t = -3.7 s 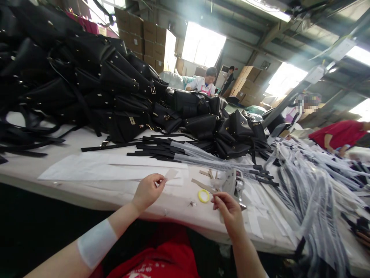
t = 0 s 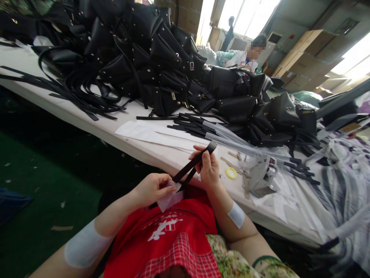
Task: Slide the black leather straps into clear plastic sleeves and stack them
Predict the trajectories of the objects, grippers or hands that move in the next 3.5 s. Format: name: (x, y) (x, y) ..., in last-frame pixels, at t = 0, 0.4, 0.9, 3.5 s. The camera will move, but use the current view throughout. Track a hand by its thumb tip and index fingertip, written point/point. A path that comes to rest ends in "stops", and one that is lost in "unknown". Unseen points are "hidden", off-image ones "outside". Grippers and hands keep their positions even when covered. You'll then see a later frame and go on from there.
clear plastic sleeve: (169, 199) (166, 202) (160, 194) (229, 123)
black leather strap: (199, 158) (179, 166) (177, 159) (226, 122)
left hand: (176, 189)/(171, 192) (174, 177)/(172, 181) (170, 169)/(173, 176) (197, 118)/(194, 118)
right hand: (206, 151)/(195, 148) (175, 170)/(168, 165) (181, 152)/(176, 151) (273, 139)/(278, 130)

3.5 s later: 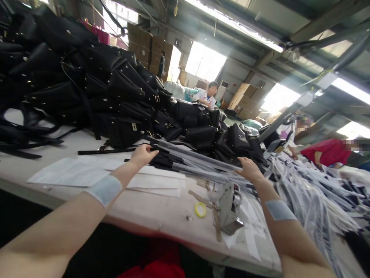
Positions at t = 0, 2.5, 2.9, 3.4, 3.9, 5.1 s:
clear plastic sleeve: hidden (40, 264) outside outside outside outside
black leather strap: hidden outside (121, 200) (140, 202) (138, 225) (131, 232)
left hand: (159, 153)/(156, 153) (23, 266)/(29, 276) (46, 270)/(56, 269) outside outside outside/(102, 277)
right hand: (233, 168)/(235, 159) outside/(78, 275) (144, 193)/(141, 206) (160, 194)/(160, 202) (153, 204)/(149, 207) (148, 205)/(140, 202)

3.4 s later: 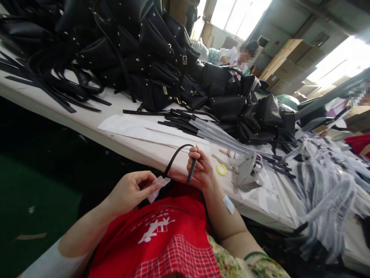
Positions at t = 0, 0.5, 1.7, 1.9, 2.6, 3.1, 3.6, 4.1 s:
clear plastic sleeve: (158, 188) (158, 189) (156, 191) (153, 194) (151, 192) (158, 181) (159, 188) (164, 169)
black leather strap: (179, 149) (183, 161) (176, 166) (180, 164) (185, 151) (191, 131) (189, 146) (183, 141)
left hand: (163, 186)/(158, 189) (164, 187)/(160, 189) (163, 186)/(160, 187) (160, 187)/(159, 188) (168, 173)/(168, 174) (168, 169)/(169, 173) (174, 173)/(175, 177) (180, 148)/(181, 149)
right hand: (194, 147)/(196, 151) (194, 149)/(189, 152) (188, 151)/(180, 149) (202, 139)/(192, 139) (197, 132)/(186, 129) (202, 116)/(194, 116) (211, 105)/(203, 106) (194, 115)/(187, 117)

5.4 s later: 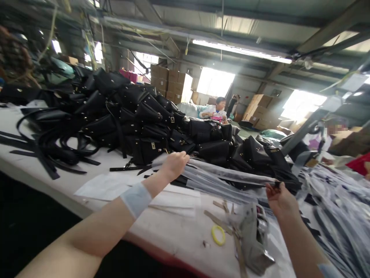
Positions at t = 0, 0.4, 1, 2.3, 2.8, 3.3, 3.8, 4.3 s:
clear plastic sleeve: (217, 171) (217, 180) hidden hidden hidden hidden hidden hidden
black leather strap: (219, 171) (217, 180) hidden hidden hidden hidden hidden hidden
clear plastic sleeve: hidden (137, 194) (137, 197) (85, 224) (20, 241) (107, 277) outside outside
black leather strap: hidden hidden hidden (31, 154) (85, 180) (145, 196) (170, 208) (172, 207)
left hand: (185, 162)/(187, 161) (190, 205)/(189, 204) (187, 209)/(188, 212) (75, 172)/(74, 168) (110, 218)/(109, 222) (100, 267)/(101, 271) outside outside/(140, 276)

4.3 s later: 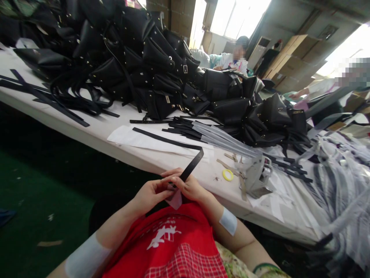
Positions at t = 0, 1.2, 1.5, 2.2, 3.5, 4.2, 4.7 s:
clear plastic sleeve: (175, 200) (163, 198) (159, 194) (162, 183) (237, 135) hidden hidden
black leather strap: (197, 150) (186, 164) (182, 149) (183, 158) (234, 136) hidden hidden
clear plastic sleeve: hidden hidden hidden hidden hidden (173, 150) (153, 190)
left hand: (175, 193)/(175, 189) (174, 178)/(175, 183) (173, 163)/(177, 163) (176, 158)/(181, 158) (198, 124)/(202, 109) (204, 156)/(202, 161) (156, 172)/(155, 178)
right hand: (173, 178)/(162, 183) (194, 139)/(183, 136) (172, 154)/(166, 149) (193, 137)/(180, 140) (309, 142)/(302, 146) (242, 169)/(238, 166) (149, 206)/(150, 215)

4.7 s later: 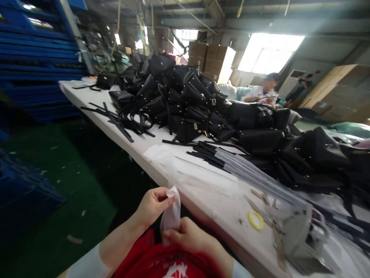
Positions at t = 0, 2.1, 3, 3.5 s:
clear plastic sleeve: (171, 215) (146, 160) (165, 239) (172, 237)
black leather strap: hidden (121, 132) (147, 166) (153, 167)
left hand: (178, 197)/(175, 202) (144, 159)/(141, 164) (167, 240)/(165, 246) (170, 235)/(172, 241)

